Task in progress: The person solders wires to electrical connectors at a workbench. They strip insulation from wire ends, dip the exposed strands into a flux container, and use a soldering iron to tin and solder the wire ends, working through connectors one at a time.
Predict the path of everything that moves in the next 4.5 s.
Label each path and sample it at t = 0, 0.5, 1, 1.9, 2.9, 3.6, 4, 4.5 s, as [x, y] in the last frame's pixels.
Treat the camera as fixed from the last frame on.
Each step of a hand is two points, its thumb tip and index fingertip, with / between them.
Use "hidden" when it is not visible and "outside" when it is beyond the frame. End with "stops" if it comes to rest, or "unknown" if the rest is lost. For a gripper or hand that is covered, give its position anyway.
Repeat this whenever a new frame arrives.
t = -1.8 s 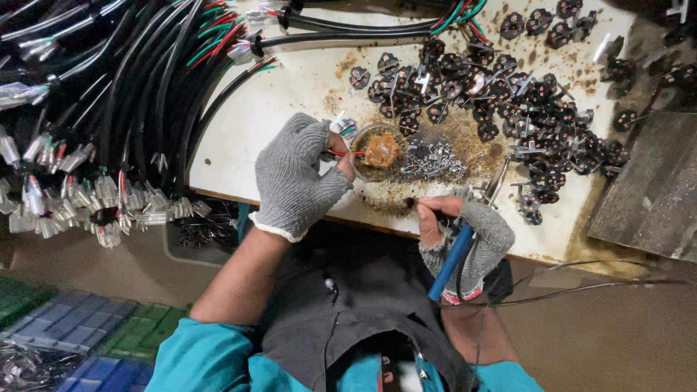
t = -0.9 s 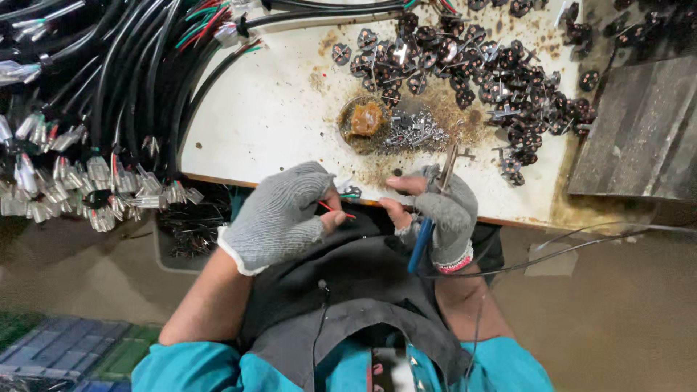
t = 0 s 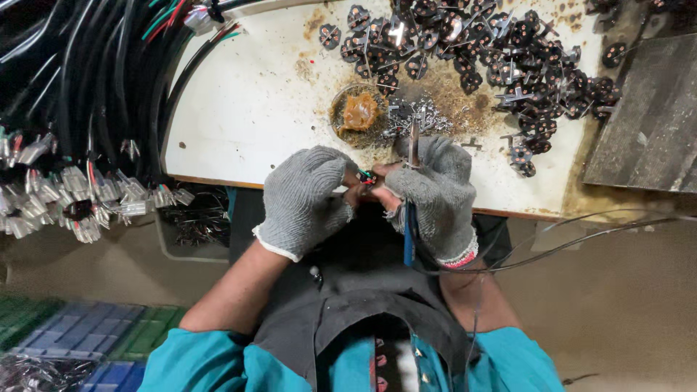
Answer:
blue-handled soldering iron: [412, 198] [401, 241] [402, 284] [388, 270] [386, 276] [384, 287] [374, 303] [396, 223]
black cable with red and green wires: [353, 184] [356, 219] [343, 234] [335, 217] [332, 220] [332, 230] [322, 244] [299, 266]
round black connector: [367, 176] [366, 218] [354, 235] [343, 216] [340, 220] [339, 228] [329, 242] [308, 264]
left hand: [352, 200]/[344, 191] [356, 228]/[351, 221] [345, 242]/[338, 239] [334, 229]/[327, 220] [333, 230]/[325, 224] [332, 233]/[325, 229] [325, 247]/[316, 245] [302, 266]/[294, 265]
right hand: [370, 200]/[380, 183] [372, 232]/[381, 227] [368, 284]/[384, 248] [370, 258]/[368, 243] [371, 260]/[364, 250] [361, 274]/[363, 262] [354, 287]/[355, 276] [357, 196]/[393, 180]

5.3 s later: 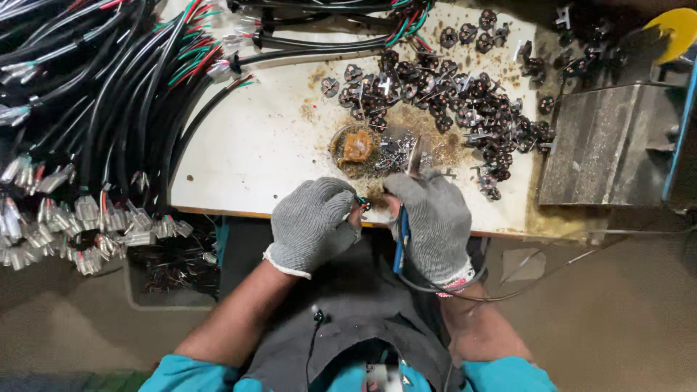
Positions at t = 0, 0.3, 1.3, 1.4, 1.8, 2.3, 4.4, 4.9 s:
blue-handled soldering iron: [405, 209] [398, 233] [428, 226] [442, 223] [429, 228] [442, 214] [475, 168] [452, 224]
black cable with red and green wires: [353, 207] [354, 205] [336, 214] [330, 225] [367, 152] hidden hidden hidden
round black connector: [364, 204] [365, 201] [372, 199] [364, 188] [435, 64] hidden hidden hidden
round black connector: [384, 193] [390, 190] [391, 197] [395, 195] [399, 204] [411, 193] [436, 146] [409, 177]
bunch of black cables with connectors: [321, 28] [321, 28] [321, 28] [321, 28] [321, 28] outside hidden outside
left hand: [356, 205]/[351, 205] [358, 206]/[352, 202] [333, 225]/[338, 207] [317, 245]/[311, 219] [362, 152]/[338, 160] [352, 42]/outside unknown
right hand: [396, 197]/[398, 181] [394, 229]/[381, 220] [393, 213]/[400, 190] [405, 209]/[420, 195] [409, 208]/[405, 199] [419, 202]/[420, 188] [450, 148]/[455, 126] [432, 182]/[445, 165]

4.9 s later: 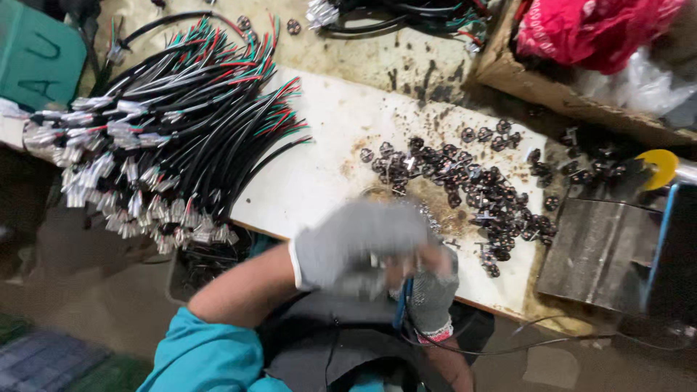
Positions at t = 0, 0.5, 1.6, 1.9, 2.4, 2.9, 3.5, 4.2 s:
blue-handled soldering iron: [405, 292] [385, 289] [397, 325] [399, 325] [408, 315] [399, 313] [409, 270] [388, 285]
round black connector: [381, 248] [366, 263] [367, 266] [367, 266] [367, 266] [367, 266] [376, 246] [369, 258]
black cable with red and green wires: hidden [232, 161] [323, 310] [345, 312] [336, 301] [332, 292] [329, 201] [314, 218]
left hand: [395, 247]/[423, 235] [237, 168]/[227, 159] [327, 330]/[338, 303] [349, 322]/[345, 310] [350, 314]/[350, 305] [347, 303]/[342, 298] [347, 212]/[337, 206] [335, 228]/[329, 226]
right hand: [397, 255]/[408, 244] [359, 270]/[373, 261] [368, 309]/[376, 304] [361, 317]/[367, 313] [367, 305]/[372, 306] [359, 299]/[369, 298] [387, 249]/[391, 246] [368, 266]/[378, 262]

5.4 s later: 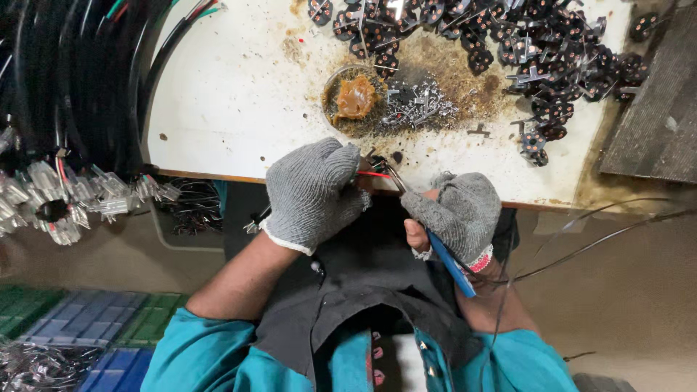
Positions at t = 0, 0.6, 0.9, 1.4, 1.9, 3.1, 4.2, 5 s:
blue-handled soldering iron: [429, 233] [421, 230] [420, 233] [425, 230] [421, 230] [432, 162] [440, 221] [451, 177]
round black connector: [377, 164] [377, 164] [377, 164] [377, 164] [377, 164] [368, 149] [360, 175] [288, 41]
black cable with red and green wires: [356, 174] [353, 168] [351, 171] [350, 169] [350, 164] [348, 159] [339, 221] [266, 79]
left hand: [362, 191]/[356, 171] [361, 185]/[352, 159] [362, 185]/[348, 164] [361, 180]/[349, 165] [359, 178]/[348, 162] [355, 168]/[344, 150] [361, 237]/[349, 229] [302, 84]/[288, 83]
right hand: [402, 222]/[404, 207] [396, 202]/[406, 222] [397, 216]/[397, 200] [398, 219]/[401, 209] [399, 214]/[397, 199] [380, 161]/[419, 129] [378, 225]/[387, 219] [403, 147]/[414, 143]

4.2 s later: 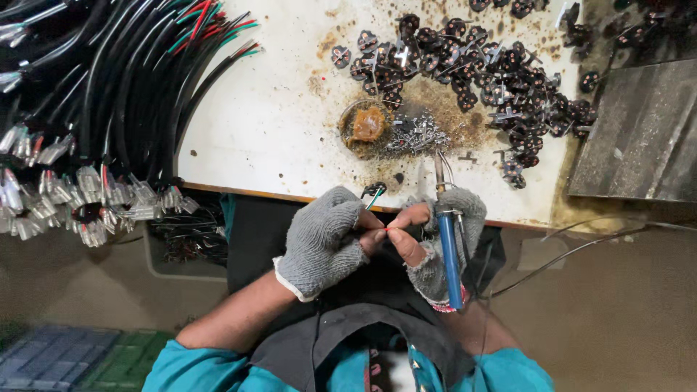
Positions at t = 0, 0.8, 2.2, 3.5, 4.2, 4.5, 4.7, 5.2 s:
blue-handled soldering iron: [445, 226] [455, 187] [451, 195] [421, 189] [426, 198] [424, 239] [423, 238] [411, 237]
round black connector: [375, 189] [320, 74] [308, 87] [379, 168] [381, 176] [380, 173] [379, 171] [374, 165]
black cable with red and green wires: [359, 225] [305, 106] [302, 127] [361, 177] [369, 185] [368, 180] [368, 177] [363, 172]
left hand: [380, 237]/[370, 230] [334, 111]/[322, 110] [338, 142]/[327, 140] [367, 190]/[364, 172] [373, 183]/[366, 178] [373, 180]/[363, 179] [373, 176]/[362, 175] [367, 181]/[362, 166]
right hand: [392, 230]/[400, 225] [414, 164]/[424, 159] [406, 169]/[423, 167] [389, 181]/[395, 162] [387, 203]/[400, 173] [398, 231]/[404, 207] [400, 226]/[401, 212] [392, 218]/[399, 227]

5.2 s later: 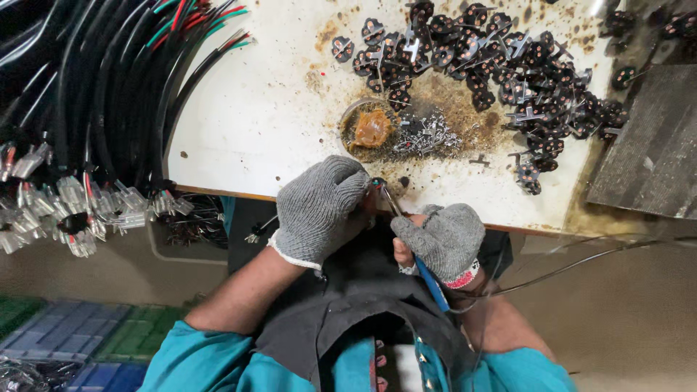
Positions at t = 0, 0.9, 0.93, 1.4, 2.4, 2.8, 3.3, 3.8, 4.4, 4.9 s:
blue-handled soldering iron: [414, 250] [417, 251] [417, 251] [414, 252] [534, 139] [526, 159] [453, 247] [443, 240] [403, 231] [432, 225]
round black connector: [377, 184] [378, 182] [378, 181] [378, 186] [374, 200] [373, 202] [373, 205] [375, 206] [358, 220] [364, 194]
black cable with red and green wires: [364, 193] [365, 189] [364, 188] [365, 194] [361, 207] [361, 209] [362, 211] [363, 214] [325, 232] [350, 202]
round black connector: hidden hidden hidden hidden [484, 114] [485, 131] [425, 205] [404, 210] [377, 201] [401, 201]
left hand: [368, 201]/[363, 187] [368, 201]/[362, 185] [368, 201]/[362, 185] [371, 206]/[362, 193] [370, 204]/[359, 204] [370, 207]/[359, 206] [371, 209]/[359, 209] [373, 210]/[362, 208] [351, 222]/[338, 224] [361, 200]/[348, 203]
right hand: [395, 230]/[402, 239] [397, 239]/[400, 229] [395, 237]/[402, 230] [396, 238]/[398, 229] [489, 118]/[554, 96] [482, 131]/[533, 123] [423, 216]/[431, 213] [420, 221]/[413, 212] [383, 203]/[395, 196] [406, 205]/[416, 192]

